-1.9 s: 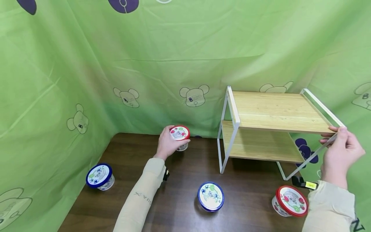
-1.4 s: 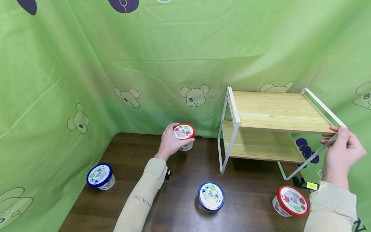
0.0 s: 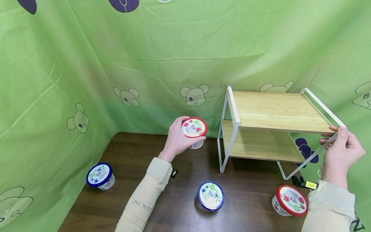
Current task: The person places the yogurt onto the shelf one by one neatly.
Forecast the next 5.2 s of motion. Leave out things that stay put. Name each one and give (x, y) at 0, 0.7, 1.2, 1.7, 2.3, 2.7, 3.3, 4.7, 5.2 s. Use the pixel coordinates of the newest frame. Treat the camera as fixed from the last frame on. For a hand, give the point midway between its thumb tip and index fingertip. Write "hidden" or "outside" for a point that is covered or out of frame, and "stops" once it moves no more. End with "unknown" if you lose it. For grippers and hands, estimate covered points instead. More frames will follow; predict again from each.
yogurt cup with red lid: (194, 131) (197, 131) (201, 132) (206, 135) (211, 137) (214, 137) (221, 139) (238, 140) (246, 135)
left hand: (200, 127) (203, 127) (207, 129) (213, 132) (218, 134) (221, 134) (229, 137) (246, 139) (254, 134)

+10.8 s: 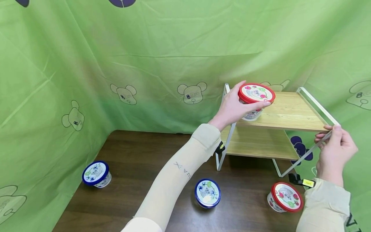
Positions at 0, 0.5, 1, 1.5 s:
left hand: (261, 89) (259, 92) (259, 91) (253, 89)

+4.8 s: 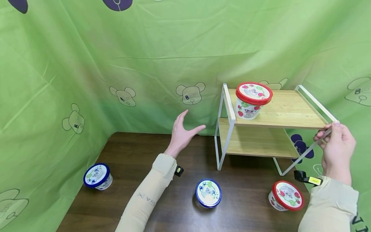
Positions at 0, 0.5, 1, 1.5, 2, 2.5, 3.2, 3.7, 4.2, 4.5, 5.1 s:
left hand: (199, 117) (191, 122) (185, 123) (179, 126) (167, 128) (157, 129) unknown

